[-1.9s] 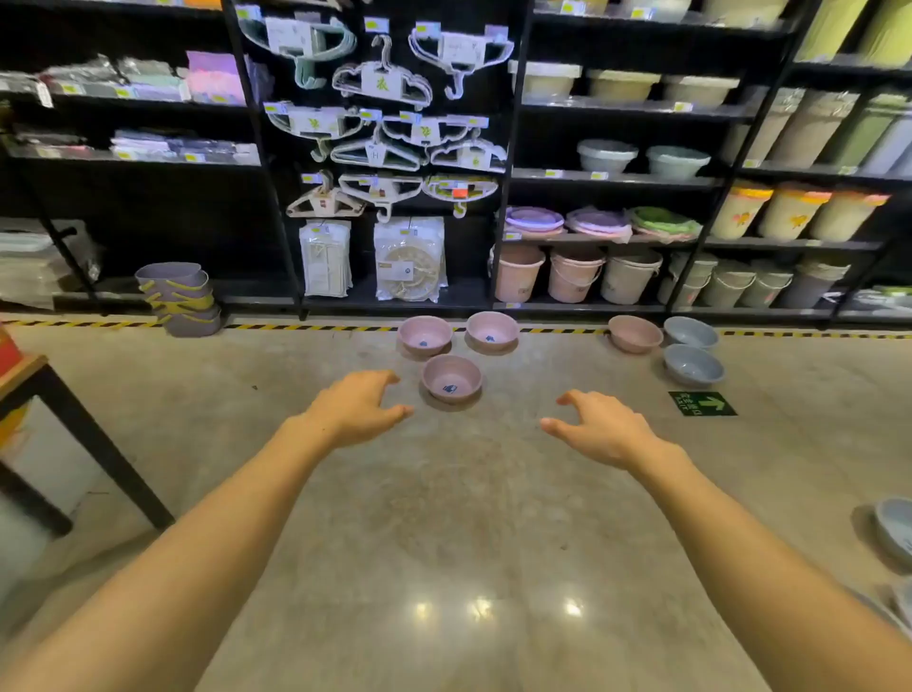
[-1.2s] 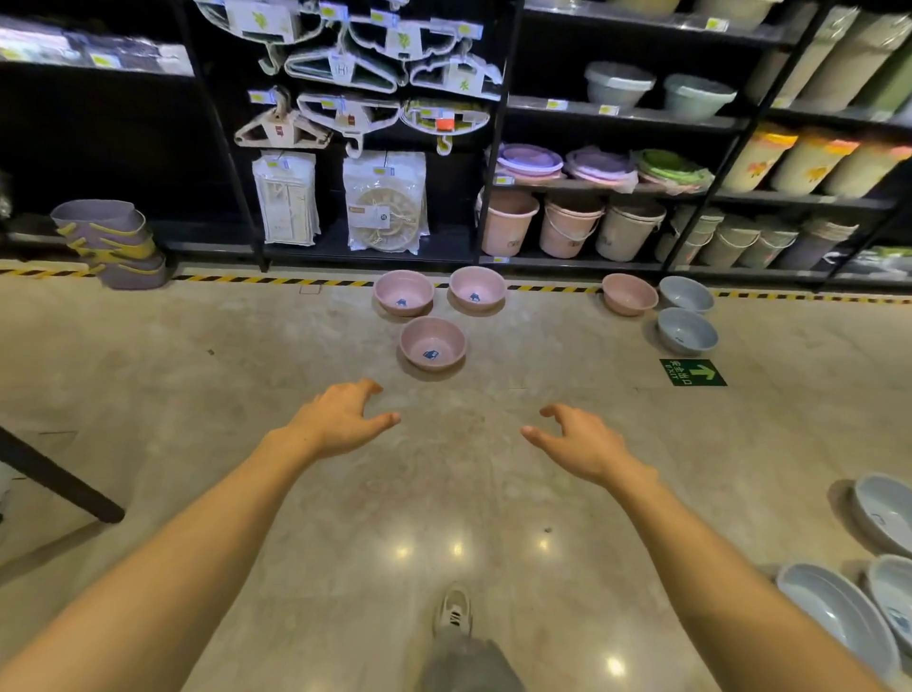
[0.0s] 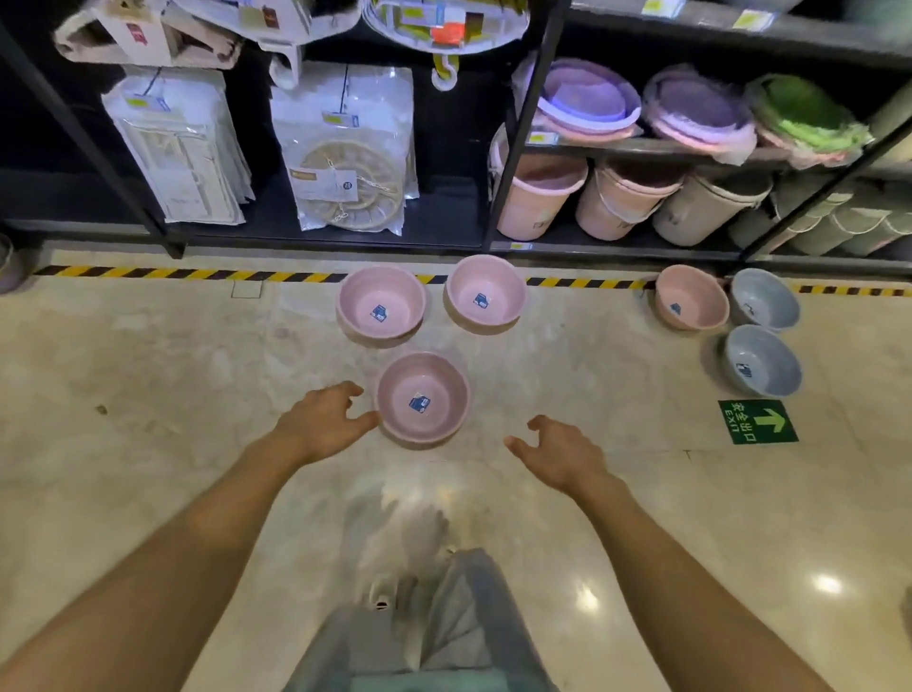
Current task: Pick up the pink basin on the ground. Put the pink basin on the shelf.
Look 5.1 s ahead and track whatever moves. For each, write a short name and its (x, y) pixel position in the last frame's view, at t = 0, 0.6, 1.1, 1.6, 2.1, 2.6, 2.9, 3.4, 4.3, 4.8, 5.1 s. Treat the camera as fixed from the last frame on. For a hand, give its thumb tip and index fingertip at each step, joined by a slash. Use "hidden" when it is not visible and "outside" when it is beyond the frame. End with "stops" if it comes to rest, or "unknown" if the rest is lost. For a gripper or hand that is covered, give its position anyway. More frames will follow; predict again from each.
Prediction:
pink plastic basin: (422, 398) (422, 398) (422, 398) (420, 379) (394, 291) (383, 285) (380, 298) (381, 305) (468, 257) (497, 276) (491, 287)
left hand: (383, 411)/(359, 391) (401, 336)/(386, 336) (386, 388)/(371, 389) (374, 386)/(367, 388) (343, 299)/(333, 300) (341, 292)/(330, 295) (343, 305)/(332, 306) (344, 312)/(335, 313) (427, 249)/(421, 247) (465, 264)/(455, 268) (461, 275)/(451, 276)
right hand: (505, 434)/(529, 424) (478, 338)/(492, 339) (462, 391)/(477, 387) (460, 386)/(470, 386) (434, 296)/(449, 298) (421, 286)/(432, 284) (419, 299)/(428, 297) (418, 309)/(427, 309) (504, 274)/(509, 278) (530, 291)/(535, 298) (524, 304)/(529, 310)

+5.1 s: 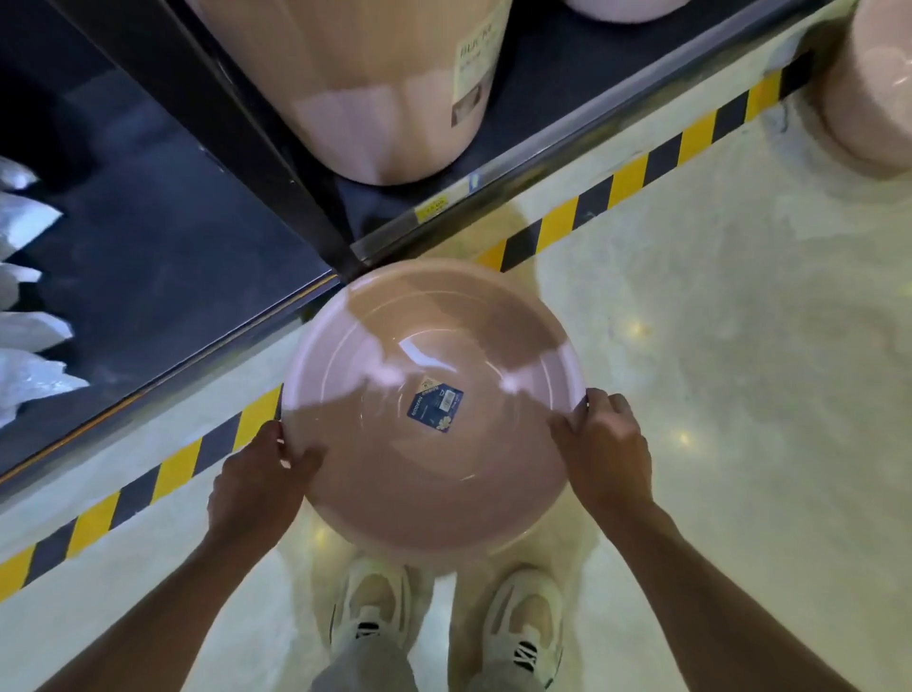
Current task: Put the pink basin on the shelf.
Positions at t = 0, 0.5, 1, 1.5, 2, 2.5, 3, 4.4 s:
pink plastic basin: (432, 410) (426, 394) (476, 393) hidden hidden hidden hidden outside
left hand: (321, 445)/(299, 442) (333, 440)/(307, 424) (344, 425)/(330, 423) unknown
right hand: (556, 412)/(582, 423) (544, 405)/(555, 407) (623, 396)/(641, 411) unknown

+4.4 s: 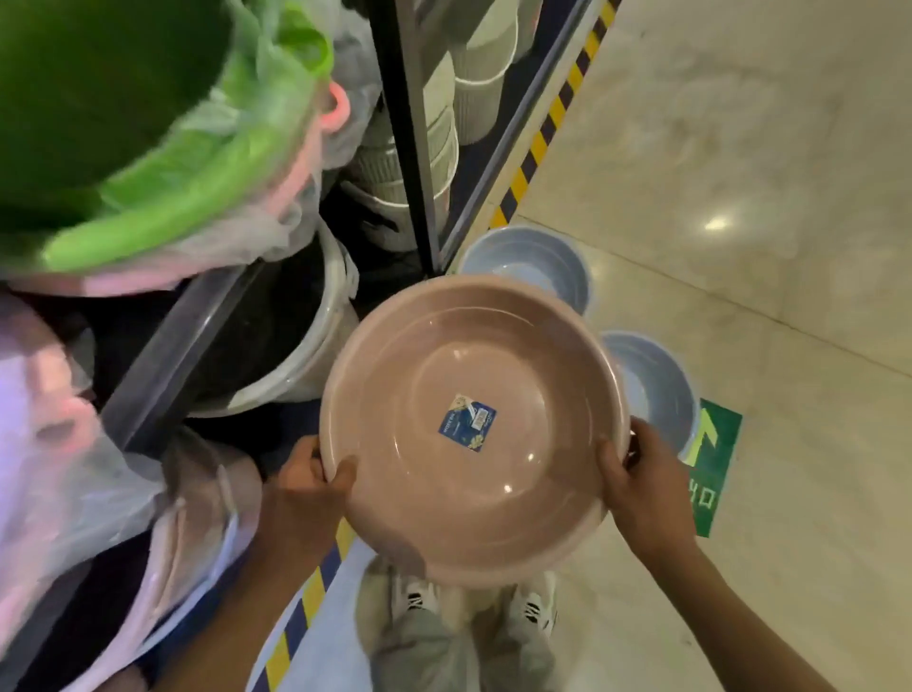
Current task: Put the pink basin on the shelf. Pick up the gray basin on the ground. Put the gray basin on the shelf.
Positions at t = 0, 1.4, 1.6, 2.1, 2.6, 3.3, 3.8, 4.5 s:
pink plastic basin: (475, 429) (451, 432) stops
gray plastic basin: (648, 392) (648, 392) (648, 392) (648, 392) (621, 401) (652, 391) (598, 301) (525, 293)
left hand: (354, 454)/(337, 463) (412, 429)/(401, 418) (484, 409)/(472, 396) (585, 399)/(566, 397) (570, 384)/(541, 373) (579, 370)/(560, 373) (516, 301)/(497, 304) (469, 312)/(451, 324)
right hand: (602, 431)/(604, 432) (564, 448)/(581, 444) (656, 462)/(674, 462) (730, 457)/(742, 458) (687, 425)/(704, 431) (715, 410)/(727, 417) (675, 302)/(685, 301) (583, 280)/(591, 276)

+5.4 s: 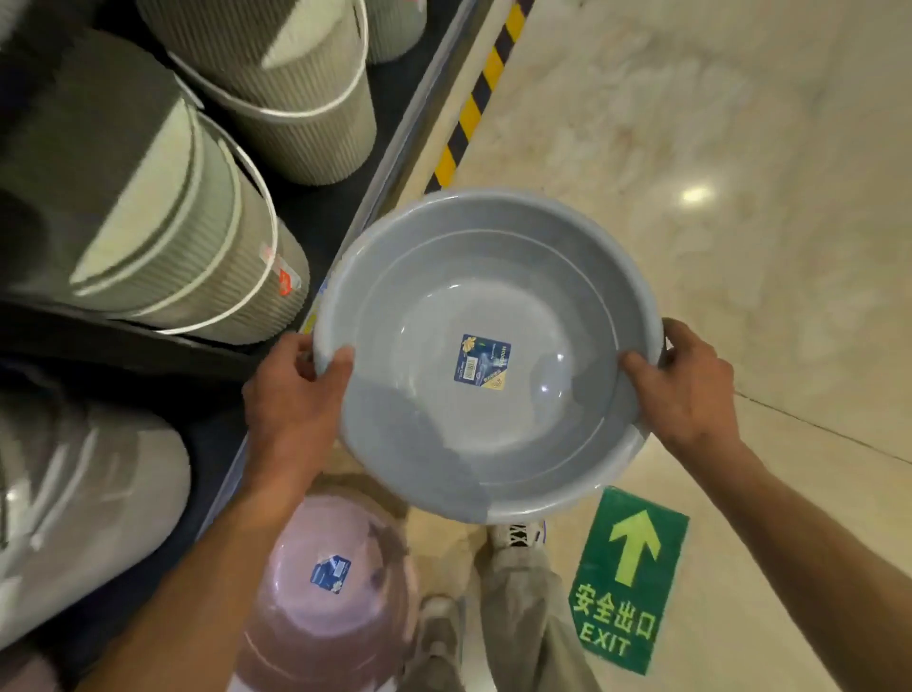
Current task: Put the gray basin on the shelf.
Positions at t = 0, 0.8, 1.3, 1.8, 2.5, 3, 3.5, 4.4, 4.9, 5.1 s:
gray plastic basin: (487, 355) hidden hidden hidden hidden outside outside outside outside outside

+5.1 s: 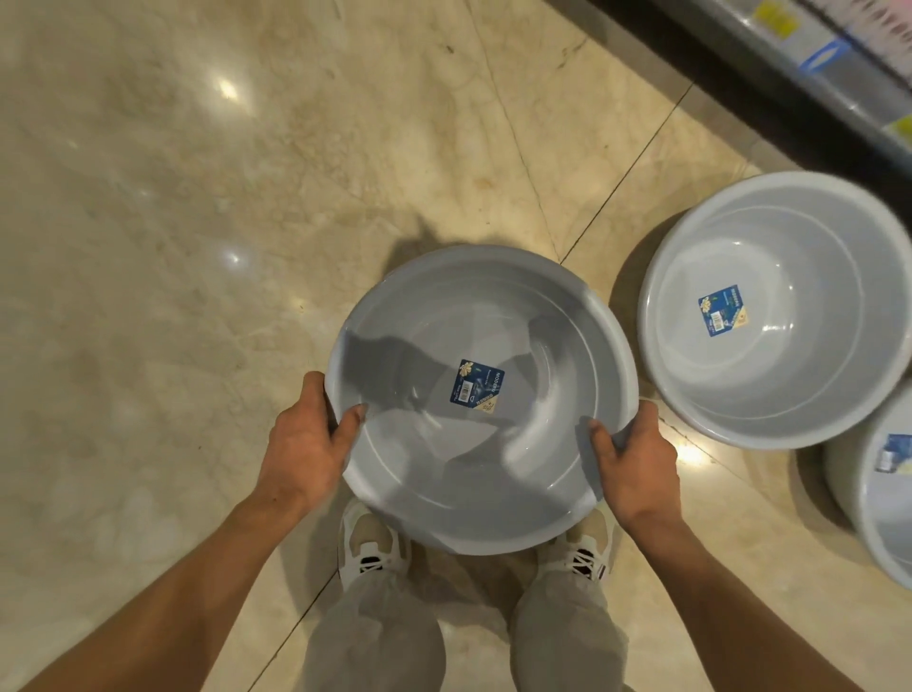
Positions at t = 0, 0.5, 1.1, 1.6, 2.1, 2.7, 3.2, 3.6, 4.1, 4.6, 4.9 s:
gray plastic basin: (482, 398) (691, 366) outside (783, 334) (770, 324) outside outside outside outside outside outside
left hand: (362, 403)/(337, 405) (506, 290)/(475, 268) (779, 269)/(742, 261) (691, 265)/(659, 258) (676, 279)/(648, 259) outside outside outside outside outside outside
right hand: (590, 418)/(617, 415) (857, 448)/(894, 448) outside (883, 404)/(890, 411) (856, 406)/(870, 404) outside outside outside outside outside outside

